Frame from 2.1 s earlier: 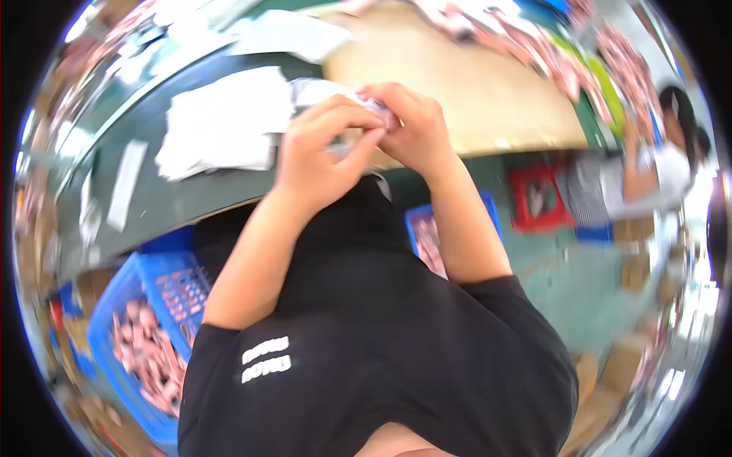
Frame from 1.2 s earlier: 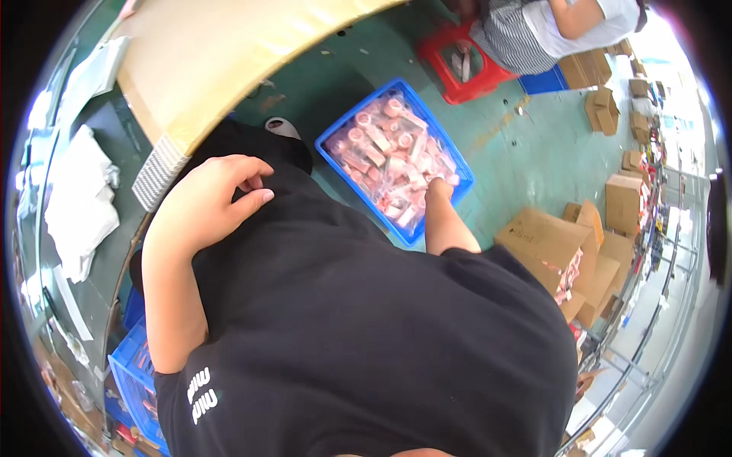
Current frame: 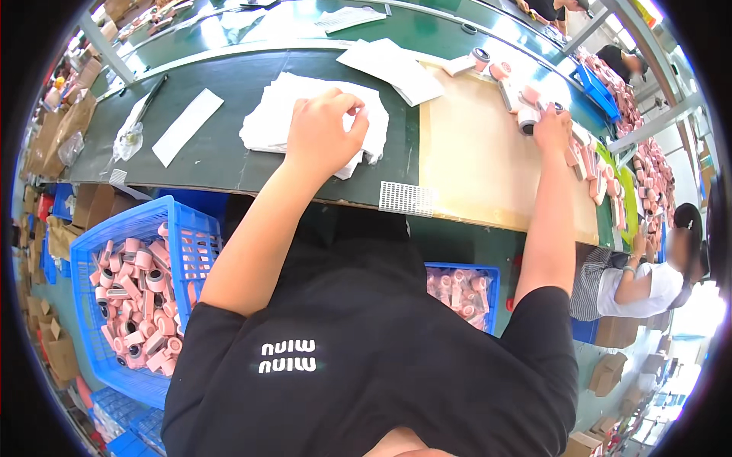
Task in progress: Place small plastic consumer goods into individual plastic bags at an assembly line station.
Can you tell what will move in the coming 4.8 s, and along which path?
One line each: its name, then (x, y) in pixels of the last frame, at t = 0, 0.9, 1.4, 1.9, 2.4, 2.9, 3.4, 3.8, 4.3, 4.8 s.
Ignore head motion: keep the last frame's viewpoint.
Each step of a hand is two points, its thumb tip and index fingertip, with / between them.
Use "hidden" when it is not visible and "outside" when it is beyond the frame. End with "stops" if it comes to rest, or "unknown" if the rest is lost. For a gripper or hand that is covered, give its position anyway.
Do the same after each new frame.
pink handheld fan: (556, 117) (388, 132) (390, 132) (398, 140) (412, 157) (527, 289) (463, 344) hidden hidden hidden
pink handheld fan: (531, 123) (531, 123) (531, 123) (531, 123) (531, 123) hidden hidden hidden (544, 136) (484, 143)
clear plastic bag: hidden (336, 111) (364, 112) (387, 122) (410, 151) (525, 287) (463, 342) hidden hidden hidden
left hand: (364, 114)/(359, 111) (355, 101)/(350, 102) (385, 145)/(385, 143) (405, 182)/(407, 179) (414, 214)/(423, 209) (415, 283)/(426, 275) (425, 279)/(433, 268) (446, 271)/(463, 270) (355, 114)/(354, 102) (387, 127)/(361, 120)
right hand: (544, 114)/(551, 103) (405, 160)/(400, 136) (408, 150)/(403, 132) (416, 149)/(398, 153) (447, 157)/(423, 140) (546, 293)/(543, 295) (455, 354)/(453, 358) (490, 341)/(490, 338) (551, 139)/(558, 121) (495, 147)/(503, 144)

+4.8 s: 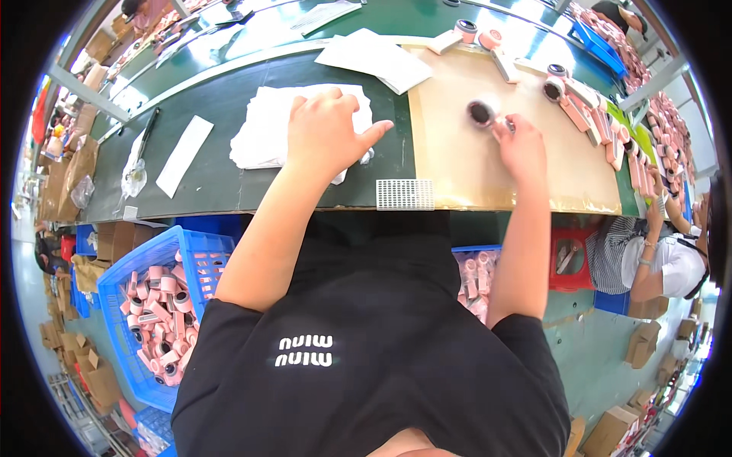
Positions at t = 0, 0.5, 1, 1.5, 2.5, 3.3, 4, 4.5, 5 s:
pink handheld fan: (491, 121) (472, 138) (385, 129) (388, 117) (491, 286) hidden hidden hidden hidden
pink handheld fan: (566, 103) (566, 103) (566, 103) (566, 103) (566, 103) (566, 103) (554, 101) (556, 101) (391, 123)
clear plastic bag: hidden (326, 109) (314, 110) (359, 102) (491, 283) hidden hidden hidden hidden
left hand: (377, 124)/(350, 120) (347, 114)/(345, 119) (343, 106)/(345, 106) (387, 164)/(391, 156) (420, 269)/(420, 255) (412, 269)/(431, 270) (365, 124)/(351, 117) (346, 108)/(345, 111) (337, 109)/(336, 113)
right hand: (500, 125)/(509, 120) (499, 151)/(491, 145) (411, 131)/(405, 130) (414, 125)/(409, 140) (496, 284)/(494, 292) (508, 267)/(506, 278) (556, 115)/(568, 115) (564, 111)/(570, 109) (422, 129)/(408, 121)

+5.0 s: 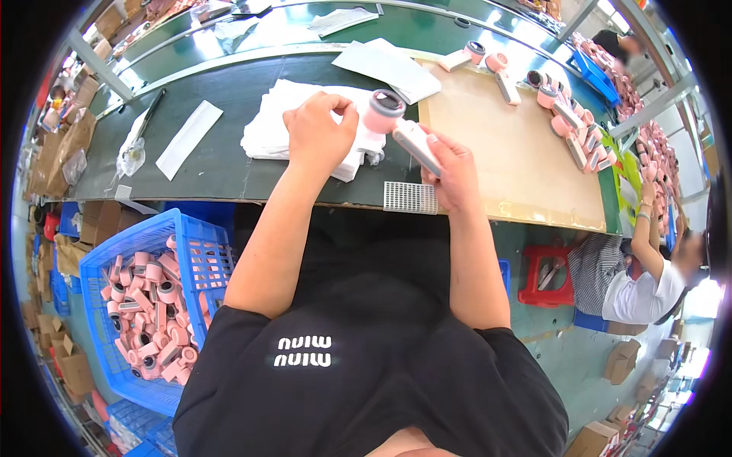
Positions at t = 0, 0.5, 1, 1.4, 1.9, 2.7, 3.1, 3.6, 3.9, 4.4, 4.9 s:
pink handheld fan: (401, 129) (393, 136) (399, 143) (440, 157) (528, 303) (470, 319) hidden hidden hidden hidden hidden
pink handheld fan: (503, 78) (503, 78) (503, 78) (503, 78) (503, 78) (503, 78) (503, 78) (501, 73) (483, 81) (443, 128) (412, 124)
clear plastic bag: (320, 106) (346, 110) (390, 124) (438, 148) (523, 303) (469, 319) hidden hidden hidden hidden hidden
left hand: (353, 109)/(349, 113) (381, 142)/(381, 140) (414, 204)/(418, 202) (423, 229)/(431, 217) (414, 285)/(427, 272) (432, 280)/(438, 272) (359, 128)/(358, 109) (362, 133)/(357, 130) (374, 130)/(368, 125) (366, 121)/(365, 124) (351, 112)/(351, 113)
right hand: (429, 138)/(416, 129) (417, 137)/(400, 138) (427, 149)/(398, 138) (471, 167)/(458, 174) (537, 304)/(537, 311) (454, 332)/(456, 332) (598, 217)/(606, 215) (496, 89)/(510, 84) (492, 95)/(487, 99) (465, 131)/(449, 129) (439, 127)/(422, 129)

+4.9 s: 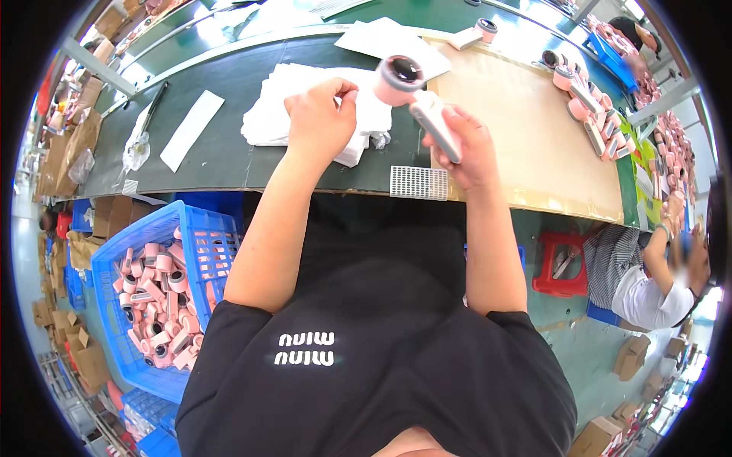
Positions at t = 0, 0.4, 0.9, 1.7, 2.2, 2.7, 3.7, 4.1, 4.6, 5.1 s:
pink handheld fan: (420, 105) (390, 123) (397, 124) (386, 115) (379, 120) (399, 137) (497, 334) (443, 327) (452, 326) hidden
clear plastic bag: (320, 89) (316, 90) (370, 93) (385, 103) (378, 110) (404, 125) (493, 334) (443, 327) (451, 325) hidden
left hand: (353, 95)/(353, 96) (360, 95)/(363, 92) (399, 168)/(405, 165) (401, 175)/(378, 141) (379, 163)/(378, 153) (386, 165)/(383, 159) (433, 279)/(438, 277) (437, 273)/(442, 267) (427, 268)/(435, 262) (417, 259)/(425, 251)
right hand: (447, 108)/(429, 111) (409, 113)/(401, 118) (423, 121)/(410, 134) (413, 124)/(410, 129) (399, 123)/(406, 101) (414, 171)/(405, 142) (513, 326)/(509, 330) (430, 347)/(438, 347) (425, 330)/(431, 329) (461, 293)/(462, 294)

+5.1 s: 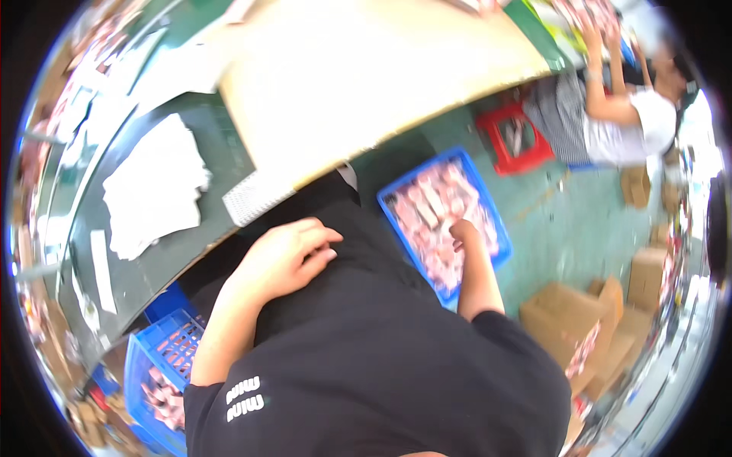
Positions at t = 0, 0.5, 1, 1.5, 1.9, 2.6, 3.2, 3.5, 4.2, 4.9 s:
pink handheld fan: hidden outside outside (234, 109) (204, 152) (227, 111) (204, 158) (172, 180) (206, 129) (531, 141)
clear plastic bag: hidden hidden hidden (138, 178) (122, 197) (136, 179) (128, 192) (148, 185) (194, 137) (528, 141)
left hand: (316, 258)/(321, 244) (150, 195)/(147, 184) (187, 144)/(181, 151) (168, 158)/(174, 162) (169, 169)/(174, 167) (153, 165)/(152, 160) (170, 168)/(169, 164) (181, 200)/(177, 196) (220, 220)/(212, 213) (334, 246)/(347, 225)
right hand: (433, 225)/(436, 224) outside (318, 12)/outside (249, 138)/(248, 99) (223, 170)/(209, 134) (238, 144)/(242, 113) (222, 176)/(208, 139) (209, 163)/(206, 169) (245, 144)/(227, 139) (541, 175)/(530, 175)

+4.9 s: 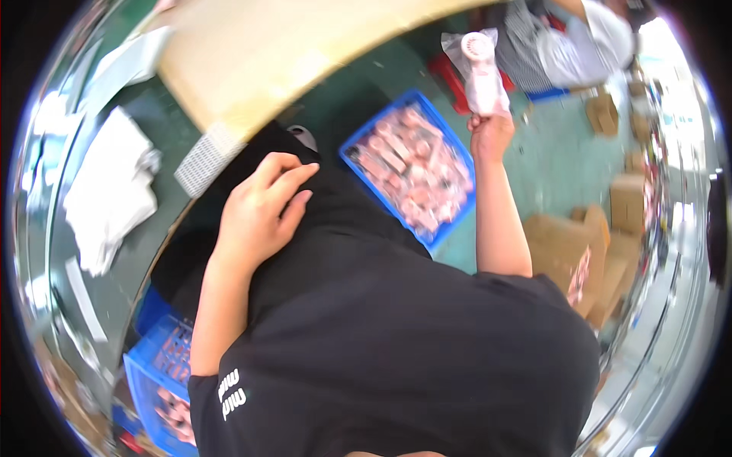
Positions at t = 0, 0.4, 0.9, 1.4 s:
pink handheld fan: (483, 71) (460, 189) (461, 182) hidden
clear plastic bag: (479, 71) (460, 189) (461, 182) hidden
left hand: (302, 196)/(312, 170) (333, 202)/(345, 176) (288, 194)/(301, 167) (252, 199)/(251, 187)
right hand: (498, 101)/(487, 103) (459, 194)/(454, 196) (455, 193)/(451, 194) (454, 163)/(464, 163)

